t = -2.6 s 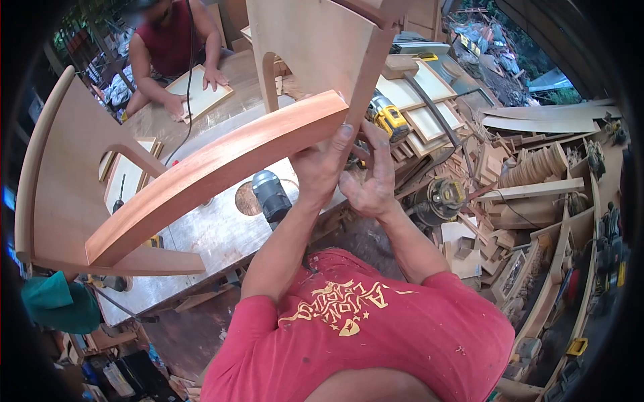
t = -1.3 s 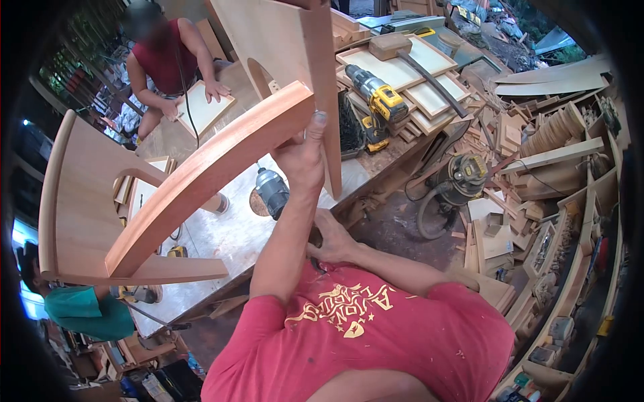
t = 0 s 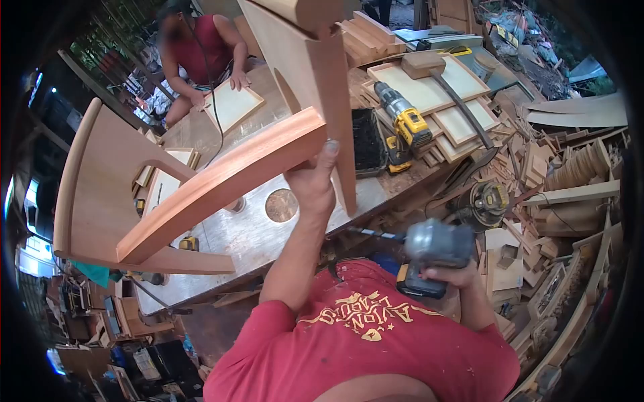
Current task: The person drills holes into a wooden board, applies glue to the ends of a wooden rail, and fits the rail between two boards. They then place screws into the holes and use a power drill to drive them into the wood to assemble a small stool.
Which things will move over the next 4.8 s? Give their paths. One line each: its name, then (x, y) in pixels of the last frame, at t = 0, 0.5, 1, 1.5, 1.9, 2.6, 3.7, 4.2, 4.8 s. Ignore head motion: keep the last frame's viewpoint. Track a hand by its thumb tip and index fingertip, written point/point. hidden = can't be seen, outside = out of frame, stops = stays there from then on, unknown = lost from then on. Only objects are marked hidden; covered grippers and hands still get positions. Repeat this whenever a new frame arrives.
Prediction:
curved wooden rail: (217, 179) (239, 168) (238, 171) (229, 173) (224, 184) (226, 181) (236, 175) (233, 176) (231, 178)
grey Lotus impact driver: (438, 251) (466, 121) (452, 111) (449, 102) (439, 108) (432, 109) (443, 105) (445, 104) (438, 106)
left hand: (333, 144)/(310, 122) (324, 148)/(295, 128) (321, 154)/(286, 134) (329, 149)/(298, 128) (339, 145)/(311, 124) (335, 143)/(318, 125) (330, 144)/(322, 129) (333, 147)/(319, 131) (337, 141)/(319, 121)
right hand: (427, 272)/(426, 238) (473, 135)/(444, 128) (465, 124)/(436, 124) (461, 121)/(427, 115) (463, 123)/(427, 118) (465, 125)/(428, 119) (461, 128)/(426, 116) (460, 127)/(427, 117) (456, 127)/(423, 121)

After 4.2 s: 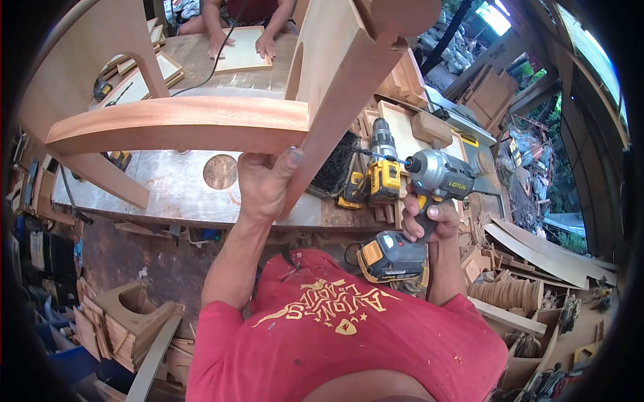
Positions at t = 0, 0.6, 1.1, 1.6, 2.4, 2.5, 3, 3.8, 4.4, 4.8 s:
curved wooden rail: (181, 124) (183, 124) (173, 128) (173, 127) (171, 132) (170, 132) (173, 132) (184, 126) (187, 123) (189, 121)
grey Lotus impact driver: (436, 186) (430, 184) (438, 180) (434, 173) (423, 170) (426, 172) (424, 170) (418, 169) (415, 171) (411, 170)
left hand: (298, 157)/(295, 131) (305, 156)/(303, 121) (121, 149)/(151, 97) (124, 142)/(153, 103) (121, 143)/(148, 105) (120, 144)/(147, 106) (123, 143)/(150, 104) (127, 148)/(155, 103) (129, 151)/(153, 101) (171, 142)/(213, 88)
right hand: (433, 213)/(407, 183) (429, 211)/(402, 184) (435, 207)/(408, 175) (431, 204)/(403, 175) (418, 203)/(390, 177) (418, 204)/(392, 177) (416, 201)/(391, 175) (406, 203)/(384, 172) (407, 202)/(382, 173) (402, 205)/(378, 172)

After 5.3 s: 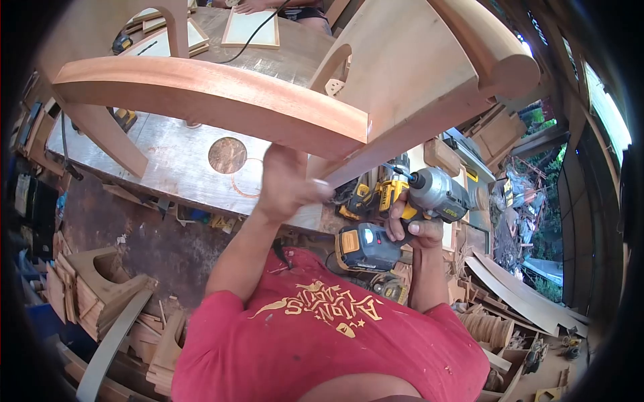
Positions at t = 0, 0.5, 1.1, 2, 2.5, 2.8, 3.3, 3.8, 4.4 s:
curved wooden rail: (214, 97) (215, 98) (219, 102) (207, 94) (211, 94) (216, 96) (208, 87) (189, 85) (189, 85)
arched wooden stool side board: (413, 80) (413, 80) (413, 80) (413, 80) (413, 80) (405, 80) (394, 83) (385, 82) (385, 82)
arched wooden stool side board: (86, 30) (86, 30) (86, 30) (86, 30) (86, 30) (92, 27) (90, 33) (95, 16) (95, 16)
grey Lotus impact driver: (435, 201) (433, 196) (436, 197) (439, 198) (425, 255) (401, 268) (370, 279) (334, 273) (194, 271)
left hand: (337, 188)/(318, 107) (142, 82)/(172, 59) (143, 76)/(178, 55) (144, 74)/(184, 56) (322, 207)/(301, 156) (315, 190)/(308, 163) (312, 191)/(306, 161) (168, 246)/(172, 245) (118, 185)/(120, 181)
right hand: (413, 231)/(401, 191) (411, 226)/(398, 190) (411, 225)/(401, 187) (416, 227)/(404, 185) (397, 277)/(397, 240) (369, 292)/(369, 254) (337, 304)/(340, 268) (321, 296)/(319, 276) (187, 278)/(194, 258)

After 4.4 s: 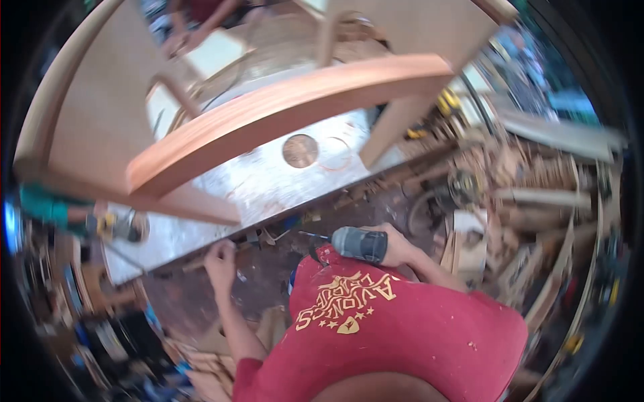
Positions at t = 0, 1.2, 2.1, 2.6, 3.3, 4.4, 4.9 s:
grey Lotus impact driver: (360, 244) (496, 167) (488, 157) (459, 178) (451, 191) (470, 166) (480, 153)
yellow cordless drill: (448, 103) (434, 92) (413, 228) (310, 172) (259, 164) (307, 141) (307, 141)
left hand: (229, 244)/(226, 240) (439, 117)/(425, 106) (399, 245)/(390, 241) (324, 181)/(312, 178) (253, 156)/(243, 147) (412, 124)/(402, 120) (394, 103)/(390, 106)
right hand: (359, 254)/(353, 236) (491, 179)/(485, 165) (483, 173)/(474, 160) (454, 197)/(447, 184) (442, 209)/(440, 191) (464, 179)/(460, 164) (476, 166)/(471, 156)

